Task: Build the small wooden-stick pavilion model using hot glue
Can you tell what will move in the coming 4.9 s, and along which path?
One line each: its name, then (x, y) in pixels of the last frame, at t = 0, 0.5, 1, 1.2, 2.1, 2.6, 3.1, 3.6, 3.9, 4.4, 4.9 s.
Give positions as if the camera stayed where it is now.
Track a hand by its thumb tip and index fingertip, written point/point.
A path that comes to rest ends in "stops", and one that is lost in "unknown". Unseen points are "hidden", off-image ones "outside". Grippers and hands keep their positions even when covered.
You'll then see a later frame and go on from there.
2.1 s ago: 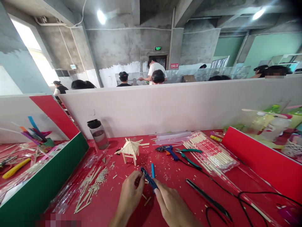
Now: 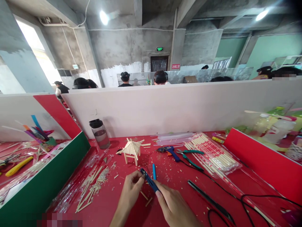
blue cutting pliers: (150, 180) (150, 180) (149, 180) (149, 181) (149, 180) (149, 180) (148, 181) (149, 181) (161, 169) (168, 168) (167, 165)
short wooden stick piece: (143, 175) (142, 175) (142, 175) (142, 175) hidden hidden hidden hidden (142, 172) (142, 173) (148, 180)
left hand: (131, 175)/(129, 182) (131, 175)/(129, 182) (130, 176)/(128, 183) (130, 176)/(128, 183) (130, 175)/(131, 186) (130, 175)/(129, 186) (130, 176)/(129, 187) (131, 175)/(129, 187) (129, 172)/(126, 183) (128, 173)/(125, 182) (133, 181)/(133, 187)
right hand: (144, 189)/(139, 178) (144, 189)/(139, 178) (143, 190)/(138, 180) (143, 190)/(139, 181) (143, 191)/(137, 179) (143, 192)/(137, 179) (142, 193)/(137, 181) (141, 190)/(138, 181) (152, 177)/(149, 167) (156, 170)/(156, 160) (137, 175)/(134, 173)

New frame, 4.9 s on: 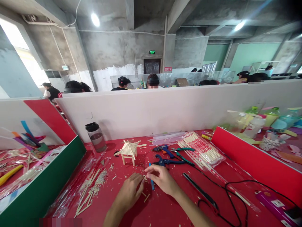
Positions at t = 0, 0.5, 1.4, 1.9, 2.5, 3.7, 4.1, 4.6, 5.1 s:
left hand: (131, 179)/(131, 185) (132, 181)/(133, 186) (127, 176)/(130, 178) (129, 176)/(132, 179) (132, 173)/(134, 176) (133, 173)/(134, 175) (132, 175)/(134, 175) (130, 177)/(134, 177) (129, 177)/(132, 177)
right hand: (134, 172)/(131, 171) (133, 175)/(134, 178) (140, 167)/(141, 170) (140, 168)/(138, 170) (138, 172)/(136, 173) (138, 173)/(134, 172) stops

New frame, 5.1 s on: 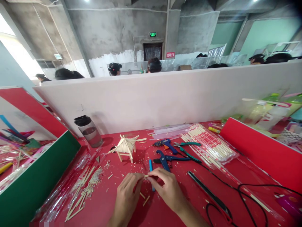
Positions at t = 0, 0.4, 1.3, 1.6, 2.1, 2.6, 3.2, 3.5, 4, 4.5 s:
blue cutting pliers: (164, 159) (164, 159) (165, 162) (165, 162) (164, 159) (165, 161) (155, 172) (149, 177) (147, 176) (145, 177)
short wooden stick piece: (146, 176) (147, 177) (144, 181) (145, 178) (146, 177) (144, 181) (139, 170) (138, 170) (136, 170) (135, 170)
left hand: (126, 178)/(131, 178) (129, 178)/(132, 177) (128, 178)/(130, 181) (129, 175)/(130, 178) (128, 177)/(131, 178) (127, 178)/(129, 181) (120, 173)/(123, 172) (120, 172)/(123, 173) (119, 172)/(121, 174) (119, 171)/(120, 174)
right hand: (136, 177)/(134, 176) (137, 176)/(134, 175) (151, 171)/(153, 155) (150, 169)/(150, 154) (140, 173)/(138, 173) (153, 168)/(155, 154) (146, 175)/(141, 170) (142, 181)/(136, 176) (140, 181)/(134, 175) (138, 181)/(133, 174)

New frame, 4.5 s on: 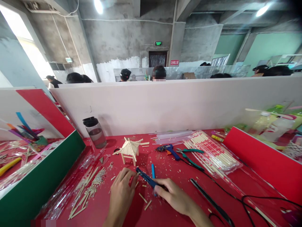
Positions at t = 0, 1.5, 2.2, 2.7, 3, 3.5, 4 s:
blue cutting pliers: (149, 180) (147, 181) (153, 173) (168, 167) stops
short wooden stick piece: (138, 174) (137, 174) (138, 173) (147, 180) (149, 185) hidden hidden
left hand: (122, 173)/(123, 177) (122, 174)/(123, 178) (122, 173)/(123, 176) (129, 179)/(132, 181) (131, 183)/(134, 188) (126, 196)/(129, 197) (123, 195)/(122, 197)
right hand: (141, 184)/(136, 178) (141, 182)/(135, 183) (144, 175)/(142, 178) (154, 170)/(158, 159) (140, 183)/(136, 181) (133, 195)/(133, 198) (132, 198)/(131, 201)

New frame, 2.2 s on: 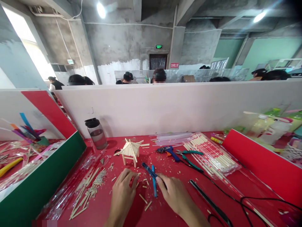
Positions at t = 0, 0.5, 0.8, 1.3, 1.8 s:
blue cutting pliers: (153, 174) (168, 168) stops
short wooden stick piece: (139, 174) (147, 181) (149, 185) hidden hidden
left hand: (123, 174)/(124, 177) (130, 179)/(133, 182) (131, 184)/(135, 188) (126, 196)/(129, 198) (124, 195)/(122, 198)
right hand: (145, 176)/(142, 179) (154, 171)/(158, 160) (141, 184)/(136, 182) (134, 195)/(133, 198) (132, 198)/(131, 201)

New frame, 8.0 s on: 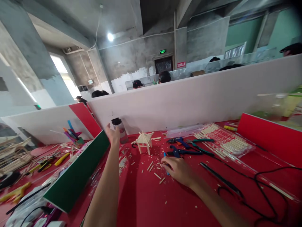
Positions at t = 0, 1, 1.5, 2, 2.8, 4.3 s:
left hand: (104, 125)/(97, 121) outside unknown
right hand: (149, 163)/(149, 165) (149, 164)/(148, 165) (150, 164)/(149, 165) (150, 163)/(149, 163) (152, 161)/(148, 162) (146, 135)/(146, 135)

